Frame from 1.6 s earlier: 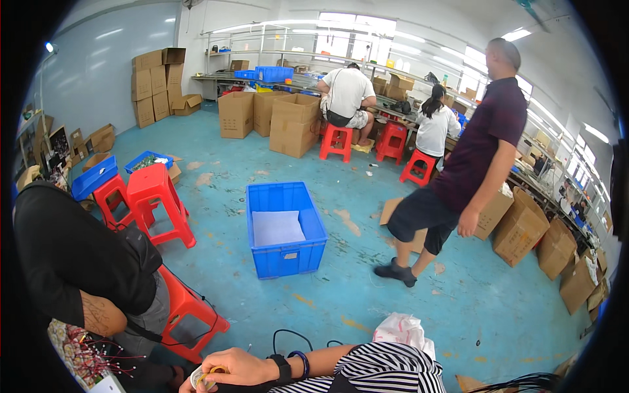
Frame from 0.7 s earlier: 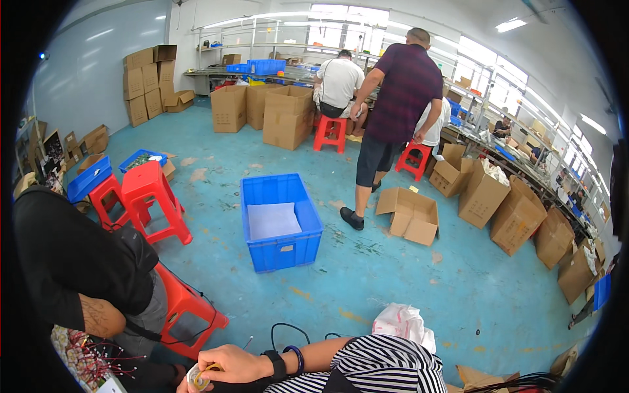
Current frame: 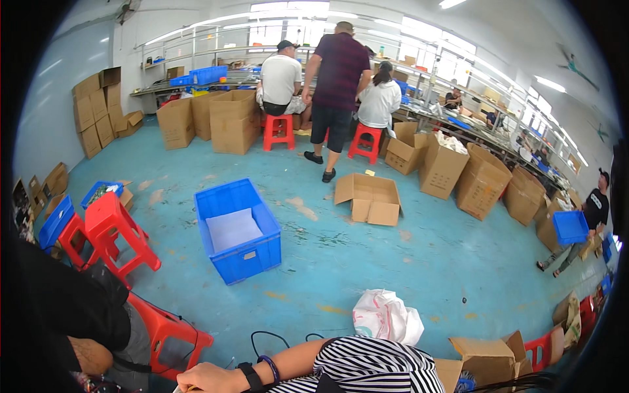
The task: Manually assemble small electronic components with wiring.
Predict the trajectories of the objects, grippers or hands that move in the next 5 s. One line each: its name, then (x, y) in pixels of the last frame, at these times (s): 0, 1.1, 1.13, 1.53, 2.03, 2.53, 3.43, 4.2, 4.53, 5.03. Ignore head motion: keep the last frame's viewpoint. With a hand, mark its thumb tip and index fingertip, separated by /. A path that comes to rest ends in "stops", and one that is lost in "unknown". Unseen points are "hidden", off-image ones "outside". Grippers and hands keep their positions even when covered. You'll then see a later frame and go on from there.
right hand: outside/(187, 389) outside outside outside outside outside outside outside outside outside

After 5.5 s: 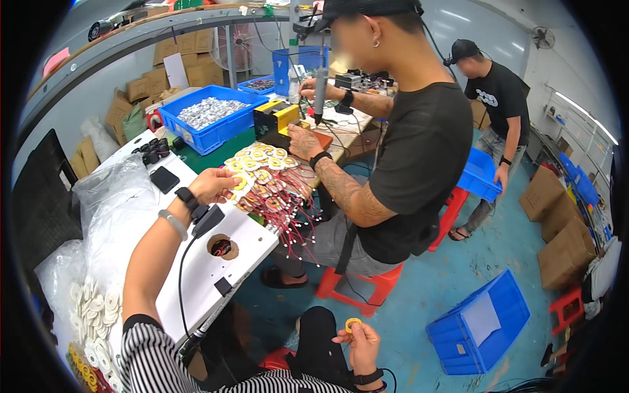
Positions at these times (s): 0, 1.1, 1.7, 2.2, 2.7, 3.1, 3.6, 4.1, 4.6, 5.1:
yellow plastic ring: (354, 325) (288, 328) (274, 343) hidden hidden hidden hidden hidden hidden (352, 350)
left hand: (239, 181)/(236, 181) (136, 302)/(137, 298) (135, 318)/(138, 313) unknown
right hand: (358, 325)/(349, 323) (292, 328)/(286, 327) (278, 346)/(273, 340) (262, 340)/(261, 340) (299, 350)/(295, 342) (298, 354)/(294, 346) (311, 350)/(303, 345) (293, 361)/(288, 357) (295, 366)/(291, 361) (355, 354)/(356, 345)

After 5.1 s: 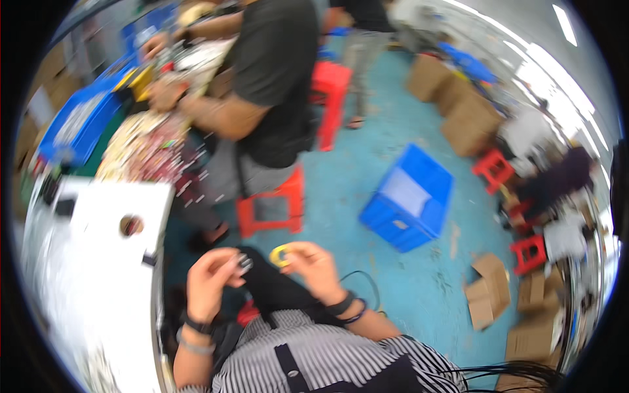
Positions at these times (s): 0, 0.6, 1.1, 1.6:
yellow plastic ring: (282, 255) (260, 281) (259, 280) (255, 271)
small clear plastic lens: (243, 263) (252, 271) (255, 277) hidden
left hand: (235, 262)/(237, 256) (242, 271)/(250, 263) (248, 274)/(257, 270) (247, 267)/(251, 261)
right hand: (287, 258)/(282, 249) (267, 279)/(264, 273) (267, 277)/(265, 271) (261, 271)/(260, 268)

